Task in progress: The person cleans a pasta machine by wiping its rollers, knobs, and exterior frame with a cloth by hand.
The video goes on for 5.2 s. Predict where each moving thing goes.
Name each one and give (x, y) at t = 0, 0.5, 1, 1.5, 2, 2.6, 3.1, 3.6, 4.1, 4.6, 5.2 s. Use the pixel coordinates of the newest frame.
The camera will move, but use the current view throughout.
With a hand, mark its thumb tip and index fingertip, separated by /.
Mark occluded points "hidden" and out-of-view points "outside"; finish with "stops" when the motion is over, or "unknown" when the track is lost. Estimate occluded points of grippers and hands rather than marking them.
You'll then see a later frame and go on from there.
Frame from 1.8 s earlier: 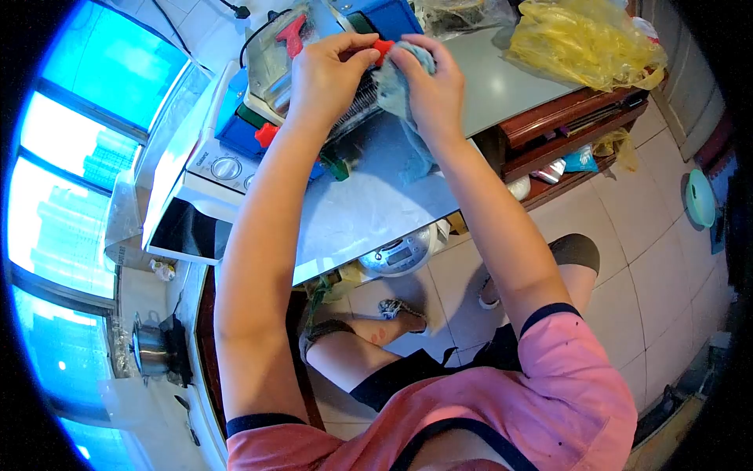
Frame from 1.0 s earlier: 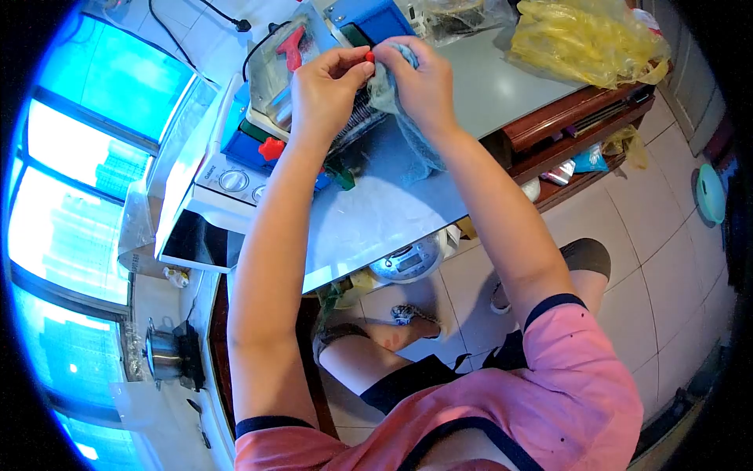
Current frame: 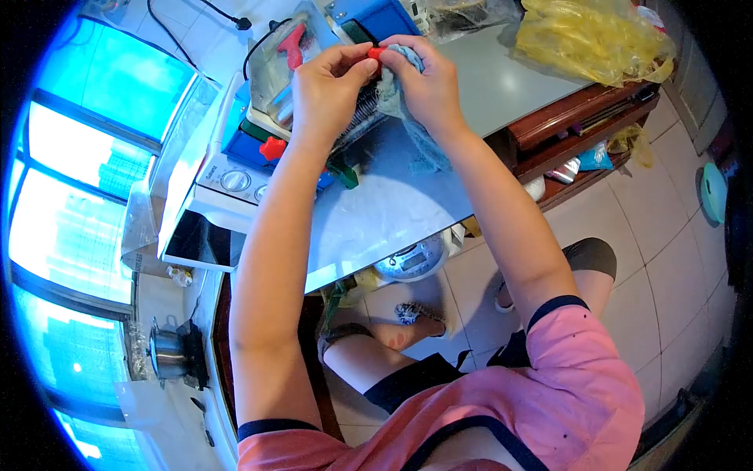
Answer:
light blue cleaning cloth: (402, 104) (401, 101) (446, 131) (407, 107) (457, 135) (402, 113) (406, 125) (405, 127) stops
left hand: (371, 62)/(371, 49) (373, 62)/(370, 49) (348, 63)/(346, 47) (221, 126)/(228, 120) (229, 102)/(230, 105) stops
right hand: (383, 55)/(387, 47) (385, 50)/(387, 46) (462, 75)/(458, 76) (387, 57)/(401, 36) (475, 71)/(472, 75) (404, 108)/(406, 89) (407, 101)/(412, 83) (406, 94)/(411, 83) (404, 97)/(406, 83) (409, 96)/(408, 86) (413, 98)/(411, 89)

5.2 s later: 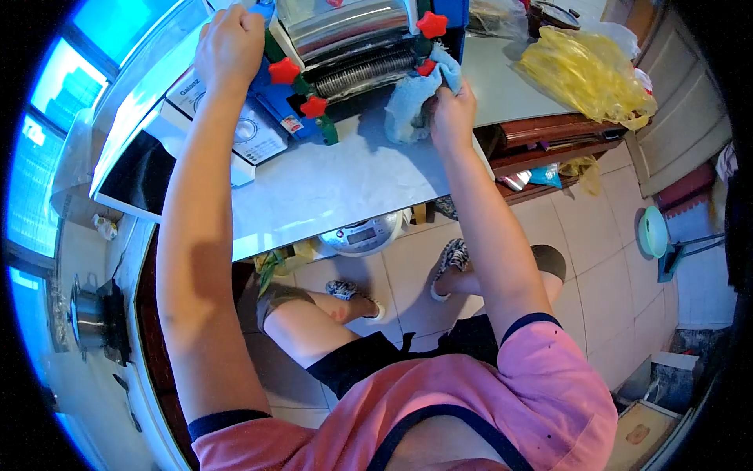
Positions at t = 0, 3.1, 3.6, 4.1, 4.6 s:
light blue cleaning cloth: (414, 100) (413, 104) (414, 98) (420, 118) (403, 96)
right hand: (435, 72)/(433, 64) (433, 72)/(435, 63) (434, 71)/(435, 59) (454, 86)/(437, 85) (437, 63)/(417, 65)

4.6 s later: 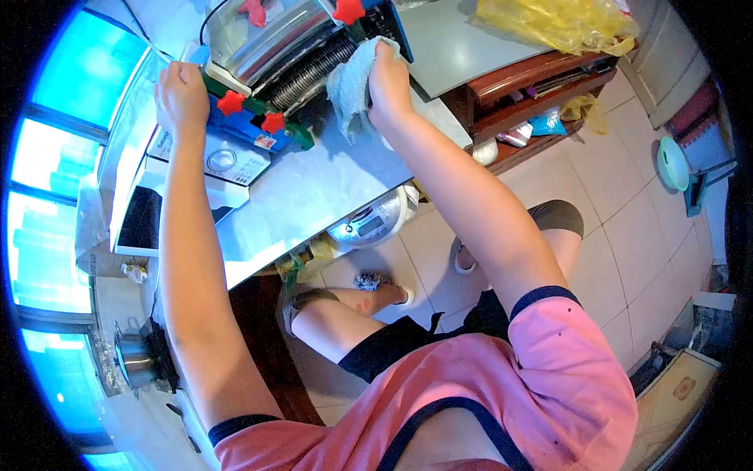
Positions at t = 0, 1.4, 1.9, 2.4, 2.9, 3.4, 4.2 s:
light blue cleaning cloth: (353, 85) (367, 94) (368, 91) (385, 133) (364, 141) (343, 147) (380, 108)
left hand: (187, 65)/(187, 68) (186, 65)/(185, 67) (187, 67)/(187, 67) (279, 88)/(271, 81) (312, 124)/(332, 120) (307, 139)/(313, 122) (350, 52)/(356, 56)
right hand: (375, 43)/(358, 51) (369, 36)/(355, 48) (369, 34)/(355, 46) (395, 86)/(390, 83) (366, 139)/(358, 120) (371, 125)/(369, 102) (378, 53)/(379, 40)

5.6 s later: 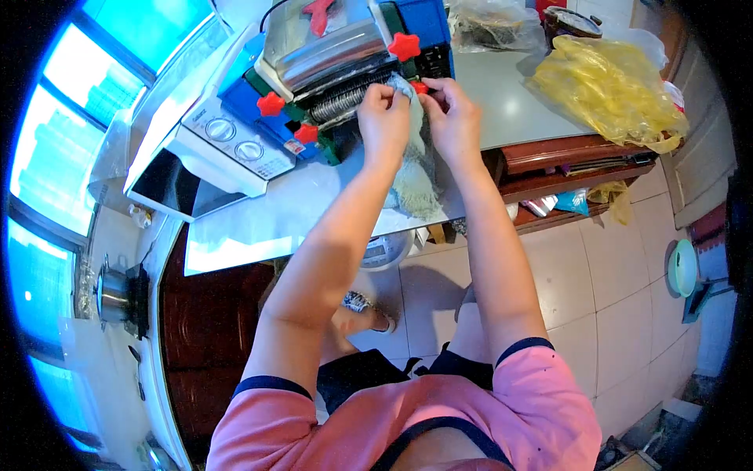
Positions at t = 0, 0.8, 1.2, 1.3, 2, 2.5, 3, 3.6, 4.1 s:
left hand: (401, 90)/(400, 96) (403, 86)/(401, 90) (403, 88)/(401, 92) (402, 85)/(399, 89) (403, 87)/(402, 92) (403, 84)/(402, 87) (395, 106)/(394, 105) (413, 91)/(419, 78) (417, 95)/(423, 82)

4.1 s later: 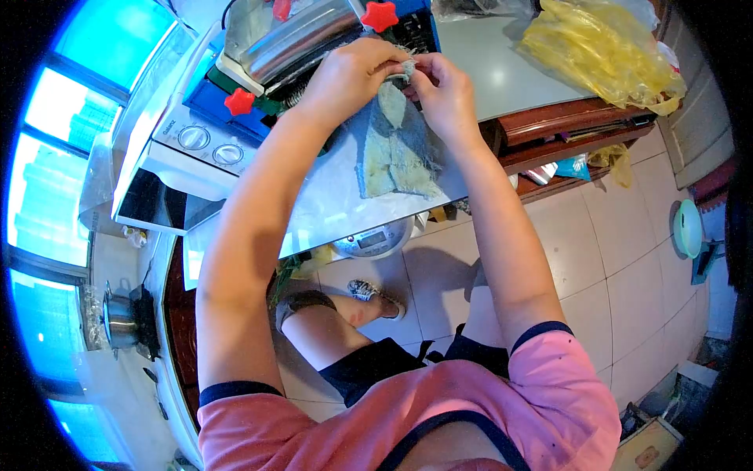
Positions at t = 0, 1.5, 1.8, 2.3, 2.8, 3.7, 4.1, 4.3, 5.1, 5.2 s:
left hand: (399, 69)/(405, 54) (407, 67)/(410, 56) (394, 69)/(411, 53) (398, 67)/(411, 51) (409, 67)/(402, 55) (407, 62)/(400, 53) (399, 72)/(401, 57) (410, 64)/(405, 53) (389, 71)/(388, 60) (380, 87)/(378, 77)

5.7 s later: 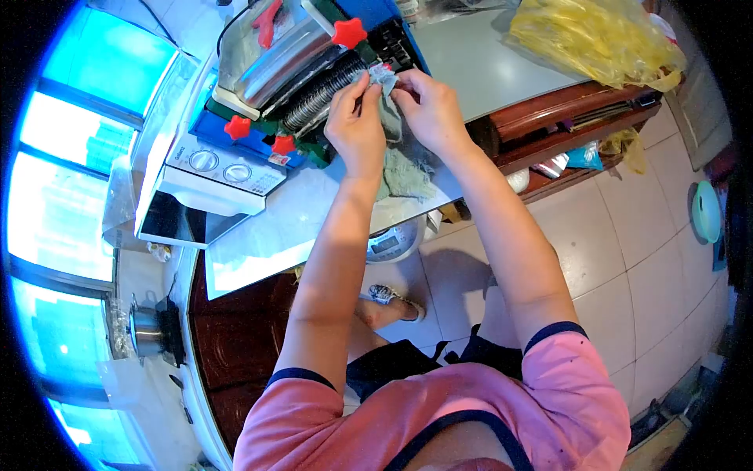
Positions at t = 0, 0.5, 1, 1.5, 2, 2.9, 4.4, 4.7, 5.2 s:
left hand: (376, 89)/(368, 79) (385, 78)/(370, 68) (364, 89)/(360, 81) (376, 72)/(372, 75) (376, 73)/(371, 77) (378, 72)/(371, 79) (376, 74)/(367, 79) (383, 100)/(367, 77) (389, 120)/(375, 91)
right hand: (396, 91)/(396, 85) (399, 87)/(400, 85) (411, 79)/(410, 88) (392, 84)/(396, 68) (395, 82)/(398, 75) (394, 87)/(394, 78) (385, 82)/(394, 67) (391, 88)/(395, 70) (394, 89)/(392, 71)

